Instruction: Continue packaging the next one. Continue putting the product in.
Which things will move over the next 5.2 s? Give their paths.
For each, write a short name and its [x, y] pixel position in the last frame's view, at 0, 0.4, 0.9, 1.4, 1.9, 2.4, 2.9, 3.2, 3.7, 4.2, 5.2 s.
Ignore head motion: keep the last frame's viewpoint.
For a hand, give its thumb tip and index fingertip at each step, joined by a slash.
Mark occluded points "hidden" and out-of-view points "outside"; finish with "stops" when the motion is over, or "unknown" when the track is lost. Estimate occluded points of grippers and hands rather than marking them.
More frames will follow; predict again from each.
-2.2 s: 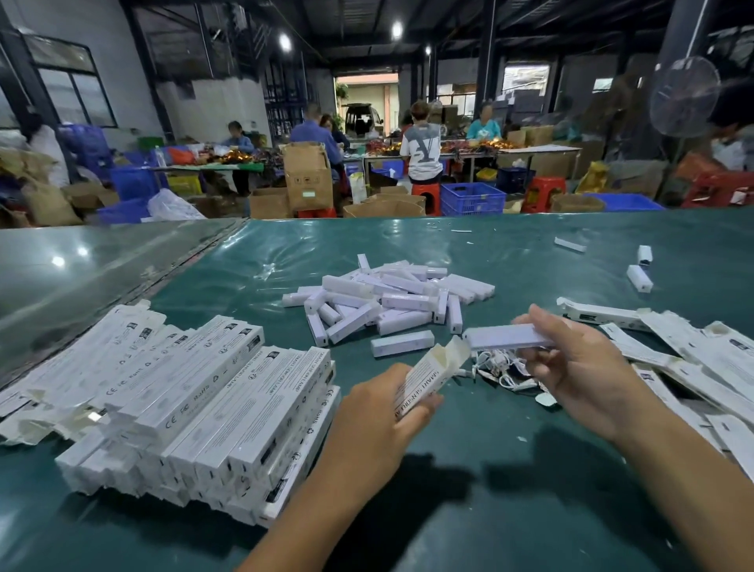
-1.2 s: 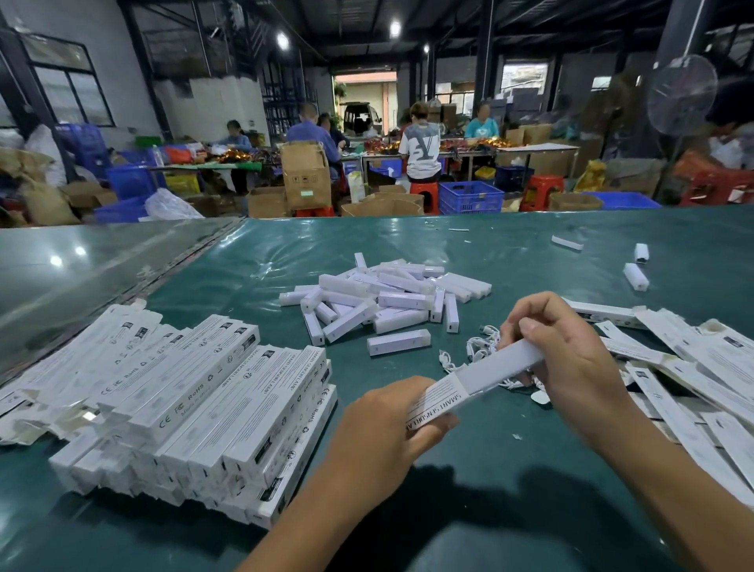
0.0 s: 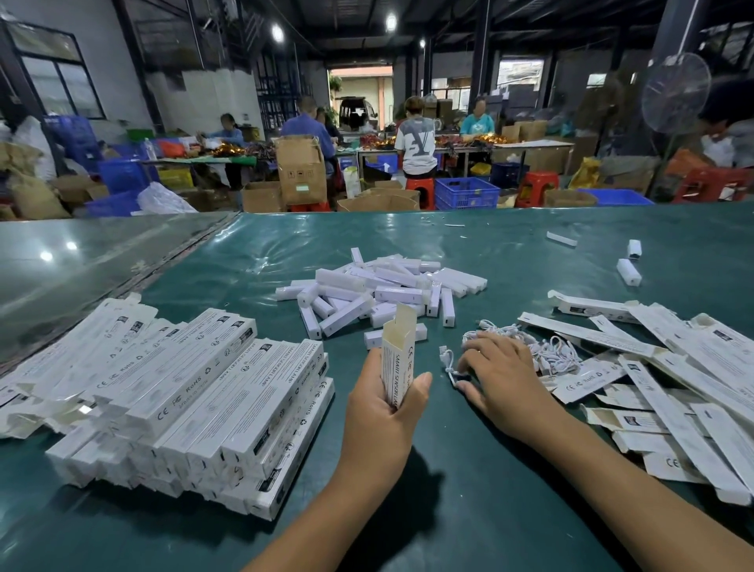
white printed packaging box: [397, 372] [399, 369] [387, 376] [388, 390] [388, 390] [408, 374] [414, 388] [420, 396] [414, 384] [415, 383] [432, 411]
coiled white data cable: [449, 362] [450, 369] [451, 372] [428, 382] [433, 378] [487, 311] [458, 342] [457, 354] hidden hidden hidden
left hand: [429, 376]/[418, 361] [432, 374]/[421, 377] [424, 365]/[414, 372] [426, 375]/[427, 378] [427, 378]/[426, 378] [436, 383]/[408, 401] [439, 390]/[432, 390] [443, 395]/[438, 387] [437, 382]/[430, 388] [459, 384]/[441, 367] [477, 400]/[434, 342]
right hand: [453, 378]/[457, 366] [442, 377]/[443, 338] [448, 374]/[443, 365] [427, 407]/[423, 348] [435, 388]/[438, 366] [486, 324]/[488, 307] [461, 354]/[456, 340] [453, 356]/[449, 361] [444, 366]/[429, 363] [452, 357]/[430, 337] [456, 352]/[431, 342]

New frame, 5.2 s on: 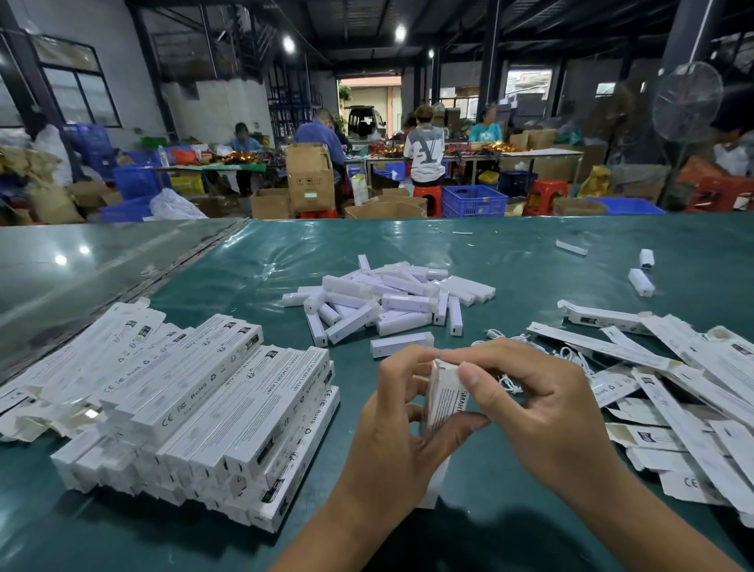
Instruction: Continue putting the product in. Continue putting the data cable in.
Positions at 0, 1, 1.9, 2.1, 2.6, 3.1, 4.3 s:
white printed packaging box: [441, 425] [458, 388] [223, 362] [228, 375] [224, 380] stops
white printed packaging box: hidden hidden hidden hidden hidden [647, 393] [432, 389]
left hand: [487, 413]/[442, 353] [444, 403]/[428, 386] [260, 343]/[230, 342] [253, 359]/[198, 339] [338, 351]/[320, 324] [427, 409]/[425, 390] [472, 427]/[419, 334]
right hand: [465, 364]/[439, 352] [514, 355]/[486, 358] [511, 333]/[491, 331] [501, 339]/[484, 337] [557, 413]/[547, 384] [584, 375]/[572, 368] [463, 376]/[456, 375]

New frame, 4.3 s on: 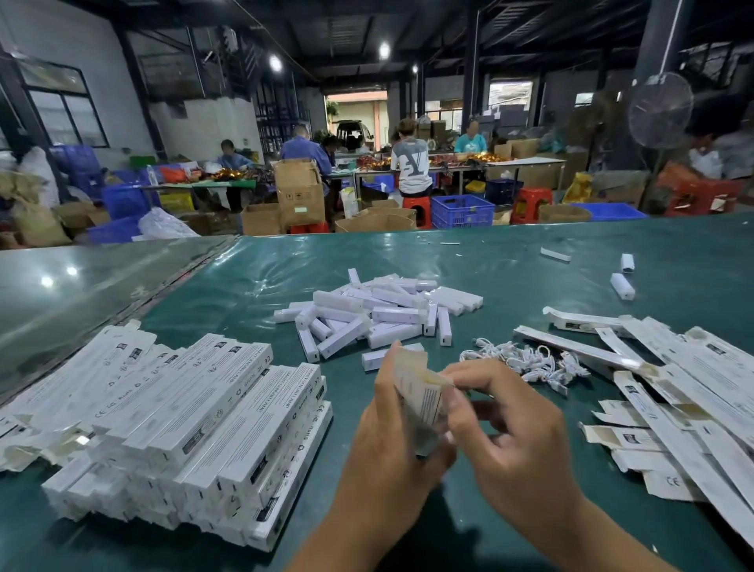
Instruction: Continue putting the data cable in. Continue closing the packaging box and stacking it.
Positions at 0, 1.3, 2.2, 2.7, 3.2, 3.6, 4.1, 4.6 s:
white printed packaging box: [419, 401] [415, 408] [408, 420] [408, 461] [359, 395] [376, 389] [399, 403] [403, 409]
white rectangular light bar: [386, 357] [386, 357] [386, 357] [386, 357] [389, 353] [398, 339] [482, 337] [485, 342]
left hand: [460, 436]/[405, 347] [434, 410]/[433, 381] [425, 421]/[427, 372] [447, 453]/[444, 408] [392, 376]/[390, 374] [418, 391]/[392, 390] [431, 406]/[393, 401] [438, 416]/[399, 409]
right hand: [447, 386]/[440, 386] [458, 374]/[438, 366] [439, 380]/[428, 357] [428, 394]/[411, 359] [405, 356]/[392, 361] [410, 342]/[414, 339] [515, 327]/[494, 324] [514, 344]/[491, 327]

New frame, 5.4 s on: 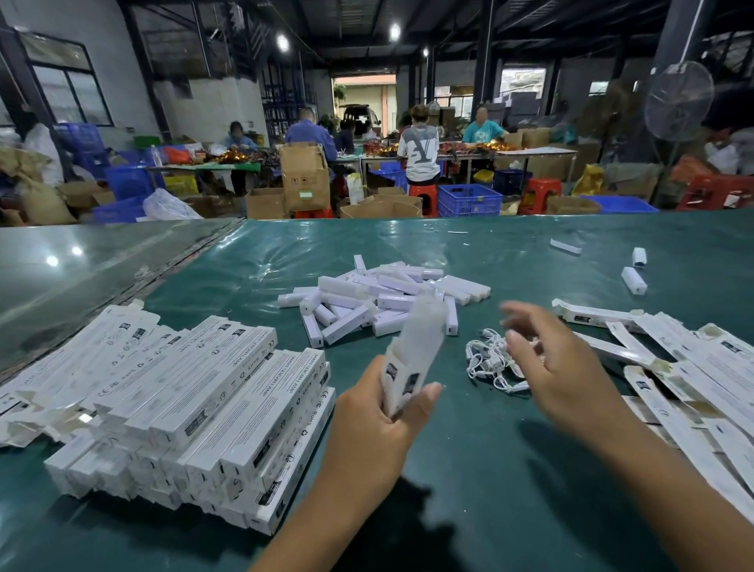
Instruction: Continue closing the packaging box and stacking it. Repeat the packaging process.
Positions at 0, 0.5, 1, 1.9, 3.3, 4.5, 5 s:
white printed packaging box: [401, 383] [395, 397] [392, 402] [403, 382] [405, 395] [427, 407] [431, 406]
coiled white data cable: hidden [485, 369] [426, 382] [487, 340] hidden hidden hidden
left hand: [441, 386]/[413, 394] [438, 386]/[415, 392] [443, 389]/[433, 386] [435, 395]/[416, 400] [435, 393]/[418, 342] [460, 406]/[437, 339] [464, 407]/[438, 343]
right hand: [502, 334]/[493, 307] [482, 384]/[493, 375] [439, 394]/[440, 394] [498, 342]/[494, 330] [461, 373]/[425, 357] [463, 361]/[448, 360] [455, 367]/[451, 372]

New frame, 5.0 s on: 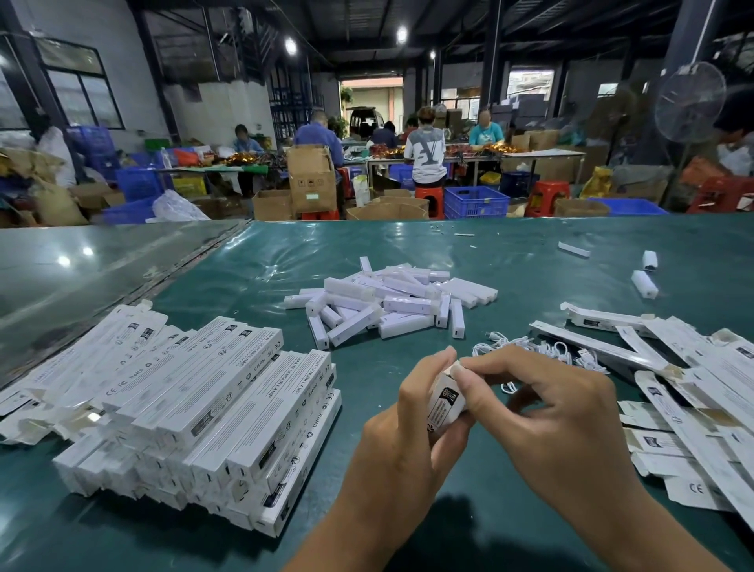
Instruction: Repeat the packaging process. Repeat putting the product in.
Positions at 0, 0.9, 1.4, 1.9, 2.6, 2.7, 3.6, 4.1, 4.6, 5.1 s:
white printed packaging box: [438, 410] [432, 406] [416, 386] [235, 372] [223, 382] [247, 383] stops
white printed packaging box: hidden hidden hidden hidden [718, 487] [711, 479] [442, 397] [420, 398] [428, 405] [427, 408]
left hand: [471, 411]/[446, 346] [448, 406]/[441, 347] [436, 402]/[419, 367] [270, 357]/[244, 351] [330, 356]/[300, 336] [372, 377]/[349, 355] [463, 411]/[447, 394] [442, 401]/[422, 385] [453, 412]/[436, 391] [435, 431]/[438, 389]
right hand: [463, 370]/[458, 376] [459, 391]/[437, 356] [473, 364]/[458, 339] [558, 379]/[571, 374] [638, 400]/[687, 387] [662, 408]/[684, 408] [530, 334]/[525, 334] [491, 341]/[476, 345] [495, 343]/[487, 353] [496, 337]/[460, 336]

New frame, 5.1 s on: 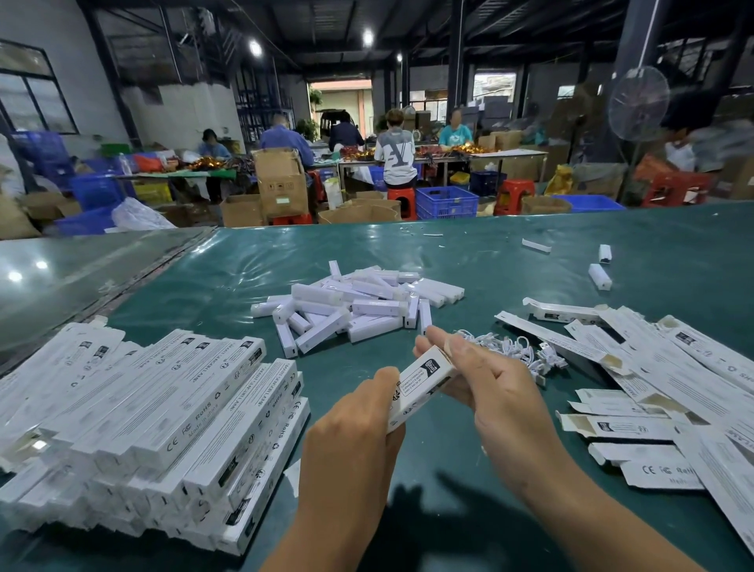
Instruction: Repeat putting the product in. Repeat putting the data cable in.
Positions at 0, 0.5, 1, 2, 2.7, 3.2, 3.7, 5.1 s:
white printed packaging box: [389, 410] [388, 411] [386, 419] [357, 377] [368, 392] [362, 388] [375, 388] [359, 406]
white rectangular light bar: [378, 308] [378, 308] [378, 308] [393, 284] [442, 304] [428, 328] [400, 349] hidden
left hand: [401, 433]/[400, 391] [394, 431]/[397, 380] [420, 428]/[403, 357] [388, 383]/[360, 399] [404, 393]/[361, 410] [397, 386]/[356, 407] [410, 393]/[371, 412] [375, 367]/[362, 352]
right hand: [450, 337]/[417, 337] [446, 354]/[419, 325] [439, 347]/[414, 343] [414, 276]/[417, 284] [480, 290]/[470, 292] [445, 337]/[445, 318] [467, 308]/[455, 281] [476, 345]/[480, 348]

